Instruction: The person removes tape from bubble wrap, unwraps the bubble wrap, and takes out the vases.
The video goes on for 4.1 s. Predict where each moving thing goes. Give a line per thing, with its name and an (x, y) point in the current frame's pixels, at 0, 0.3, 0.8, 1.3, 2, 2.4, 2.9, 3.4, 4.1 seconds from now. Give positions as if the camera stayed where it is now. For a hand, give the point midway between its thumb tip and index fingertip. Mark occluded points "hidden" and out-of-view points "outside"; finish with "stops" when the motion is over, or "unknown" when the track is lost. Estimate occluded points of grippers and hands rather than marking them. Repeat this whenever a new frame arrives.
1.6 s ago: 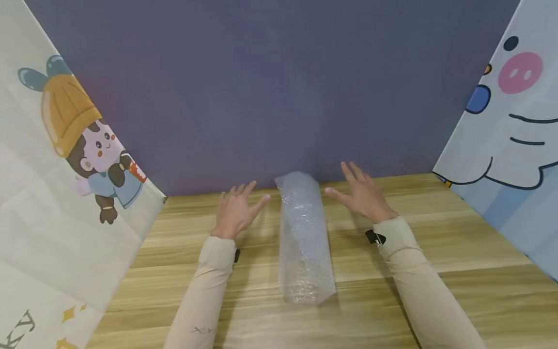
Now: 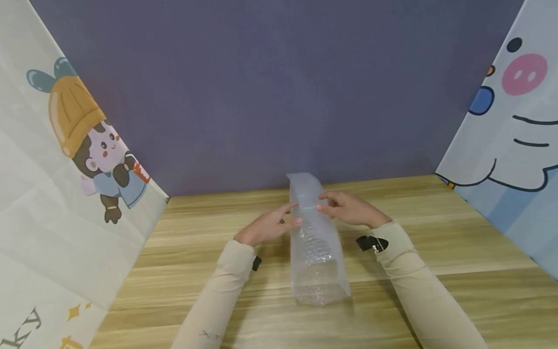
left hand: (303, 212) (309, 210) (313, 213) stops
right hand: (320, 203) (324, 204) (325, 205) (318, 206) (319, 215) (323, 215) (323, 214) (324, 213) (327, 210)

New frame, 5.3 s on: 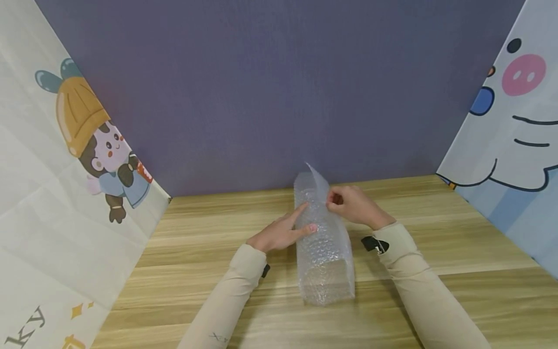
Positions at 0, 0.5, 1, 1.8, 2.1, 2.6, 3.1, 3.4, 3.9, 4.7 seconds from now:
clear bubble wrap sheet: (322, 238) (325, 237) (328, 237) (332, 234) (331, 234) (330, 235) (331, 228) (332, 227) (336, 228) (343, 231)
right hand: (332, 207) (346, 205) (357, 204) (365, 203) (365, 205) (366, 206) (364, 197) (366, 202) (379, 209) (381, 199)

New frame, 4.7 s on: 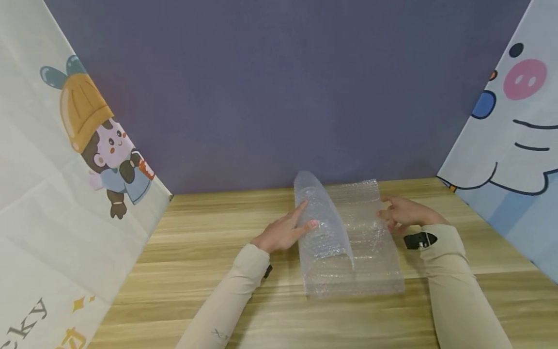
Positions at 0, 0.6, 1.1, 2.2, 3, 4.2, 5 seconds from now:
left hand: (314, 212) (313, 211) (312, 210) (311, 211) (329, 210) (342, 221) (317, 190)
right hand: (383, 206) (377, 211) (378, 209) (351, 224) (352, 222) (350, 217) (352, 215)

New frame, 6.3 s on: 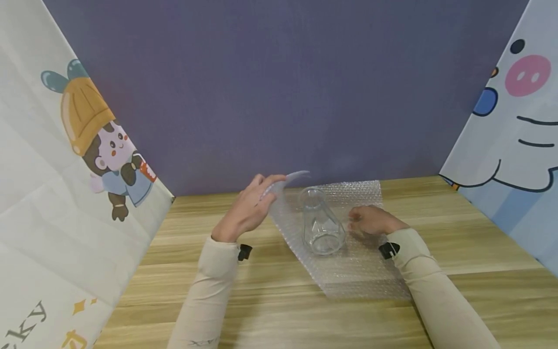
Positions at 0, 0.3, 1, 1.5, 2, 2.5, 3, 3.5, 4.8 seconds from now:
clear bubble wrap sheet: (332, 238) (331, 238) (327, 239) (327, 239) (323, 239) (322, 238) (320, 239) (317, 238) (312, 238)
left hand: (283, 186) (280, 190) (281, 196) (274, 200) (265, 204) (259, 202) (254, 207) (245, 211) (230, 219)

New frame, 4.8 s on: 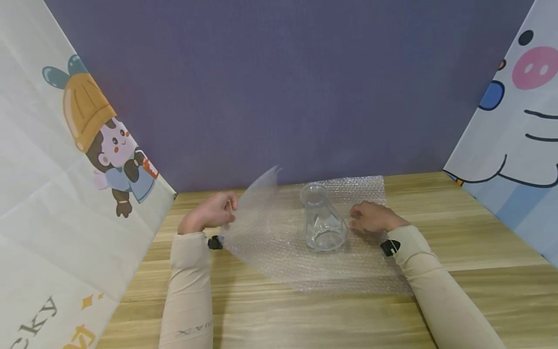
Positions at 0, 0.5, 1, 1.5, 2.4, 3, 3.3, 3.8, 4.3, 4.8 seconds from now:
left hand: (233, 216) (227, 223) (226, 224) (237, 212) (289, 220) (298, 230) unknown

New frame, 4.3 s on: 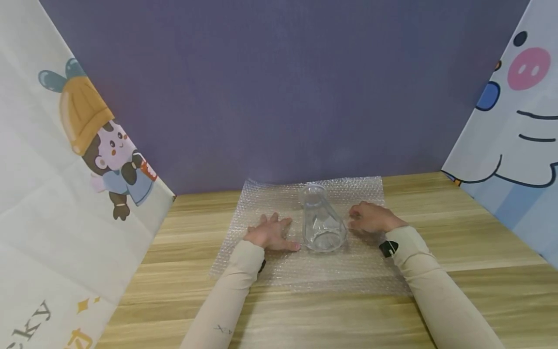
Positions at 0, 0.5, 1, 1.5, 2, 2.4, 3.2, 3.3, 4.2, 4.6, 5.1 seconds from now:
right hand: (353, 221) (352, 218) (337, 208) (330, 212) stops

